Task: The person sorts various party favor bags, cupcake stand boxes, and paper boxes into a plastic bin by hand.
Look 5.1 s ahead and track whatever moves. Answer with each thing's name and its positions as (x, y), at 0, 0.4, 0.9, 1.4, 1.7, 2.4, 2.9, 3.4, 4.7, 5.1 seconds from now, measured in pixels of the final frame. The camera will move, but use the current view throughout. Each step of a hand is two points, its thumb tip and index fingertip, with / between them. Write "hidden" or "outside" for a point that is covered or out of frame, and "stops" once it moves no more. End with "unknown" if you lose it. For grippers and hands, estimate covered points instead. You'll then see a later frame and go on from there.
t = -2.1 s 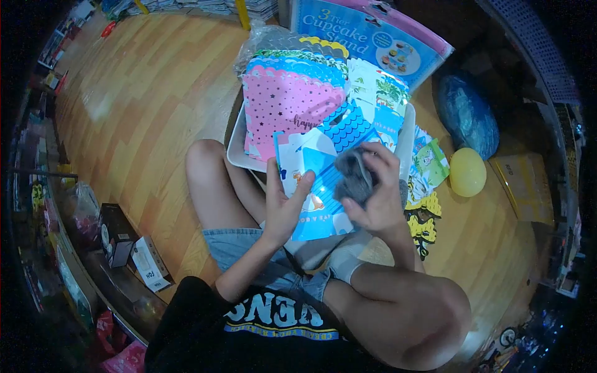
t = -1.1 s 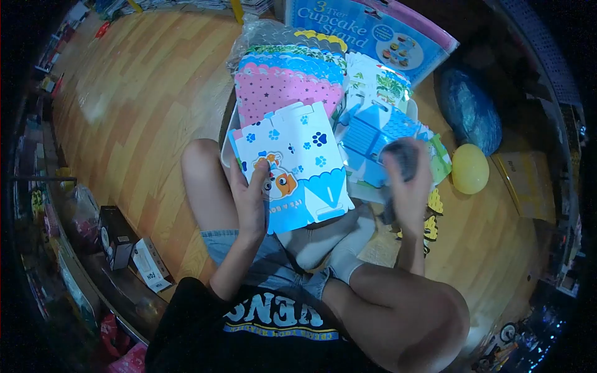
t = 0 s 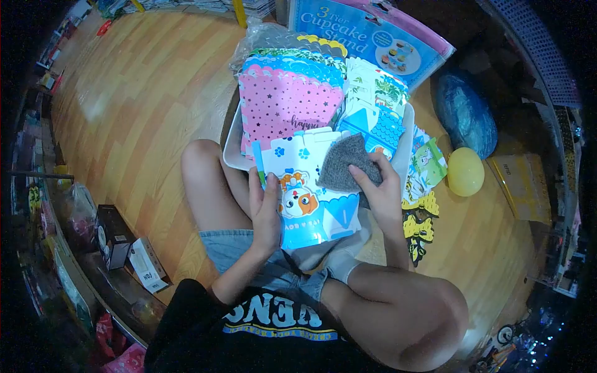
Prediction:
gray cleaning cloth: (349, 165) (350, 170) (376, 166) (399, 168) (376, 178) (355, 165) (425, 154) (425, 168) (372, 163) (375, 164)
blue and white puppy paper box: (308, 189) (317, 187) (327, 176) (342, 160) (327, 166) (323, 170) (385, 140) (373, 146) (373, 146) hidden
blue and white puppy paper box: hidden (275, 161) (287, 181) (298, 202) (285, 193) (296, 192) (312, 175) (261, 154) (333, 175) (337, 172)
jungle animal paper box: hidden hidden (262, 152) hidden hidden hidden (261, 158) (205, 162) (278, 155) (274, 154)
left hand: (271, 176)/(270, 159) (278, 176)/(271, 156) (267, 168)/(268, 151) (276, 167)/(273, 148) (268, 163)/(266, 149) (305, 193)/(288, 170) (280, 169)/(271, 152) (223, 164)/(216, 150) (285, 167)/(283, 148) (288, 165)/(283, 149)
right hand: (350, 170)/(362, 157) (345, 185)/(363, 168) (371, 172)/(376, 163) (400, 168)/(408, 157) (379, 198)/(372, 183) (351, 184)/(354, 141) (419, 158)/(416, 150) (436, 161)/(438, 155) (376, 165)/(371, 160) (380, 167)/(378, 159)

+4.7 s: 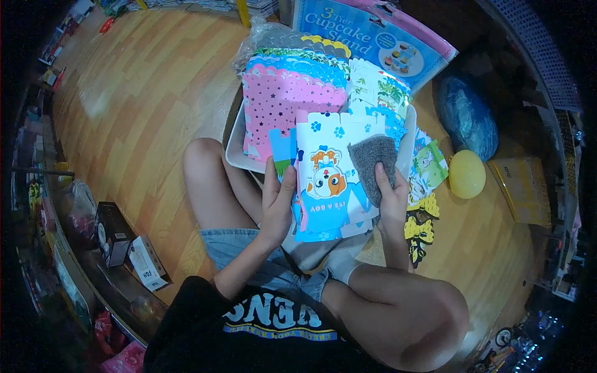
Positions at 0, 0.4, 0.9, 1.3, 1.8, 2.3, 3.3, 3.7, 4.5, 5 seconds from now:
gray cleaning cloth: (374, 164) (377, 165) (363, 181) (336, 171) (396, 173) (417, 156) (392, 172) (376, 179) (356, 202) (401, 175)
blue and white puppy paper box: (336, 175) (340, 172) (381, 119) (381, 119) (381, 119) (381, 119) hidden hidden hidden hidden
pink Paw Patrol paper box: hidden hidden (331, 172) (341, 128) (338, 156) (371, 148) (377, 130) stops
blue Paw Patrol paper box: hidden hidden (298, 224) (316, 230) (309, 221) (272, 163) (321, 191) (328, 184) (326, 160) (339, 179)
jungle animal paper box: (281, 154) (277, 153) (271, 155) (285, 151) (264, 151) (212, 148) (268, 157) (270, 159) (298, 207) (295, 202)
left hand: (288, 166)/(286, 147) (291, 165)/(286, 149) (295, 168)/(287, 149) (311, 189)/(284, 155) (300, 172)/(279, 150) (237, 154)/(226, 139) (289, 172)/(276, 152) (288, 169)/(269, 149) (303, 173)/(290, 152) (312, 192)/(298, 168)
right hand: (378, 166)/(373, 161) (382, 168)/(380, 160) (396, 200)/(378, 183) (327, 209)/(316, 177) (390, 175)/(384, 162) (410, 159)/(424, 157) (406, 170)/(397, 155) (359, 187)/(357, 172) (345, 229)/(340, 182) (384, 171)/(388, 145)

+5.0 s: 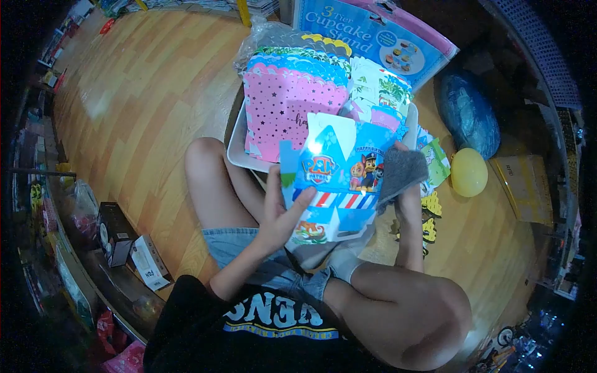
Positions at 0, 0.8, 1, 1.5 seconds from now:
gray cleaning cloth: (403, 173) (381, 147) (304, 131) hidden
blue Paw Patrol paper box: (340, 177) (386, 119) stops
jungle animal paper box: (297, 200) (314, 199) (337, 184) (350, 179)
left hand: (313, 190)/(299, 167) (291, 206)/(280, 207) (312, 202)/(301, 200) (317, 197)/(317, 180)
right hand: (385, 169)/(390, 143) (402, 163)/(388, 157) (388, 180)/(361, 175) (368, 189)/(368, 165)

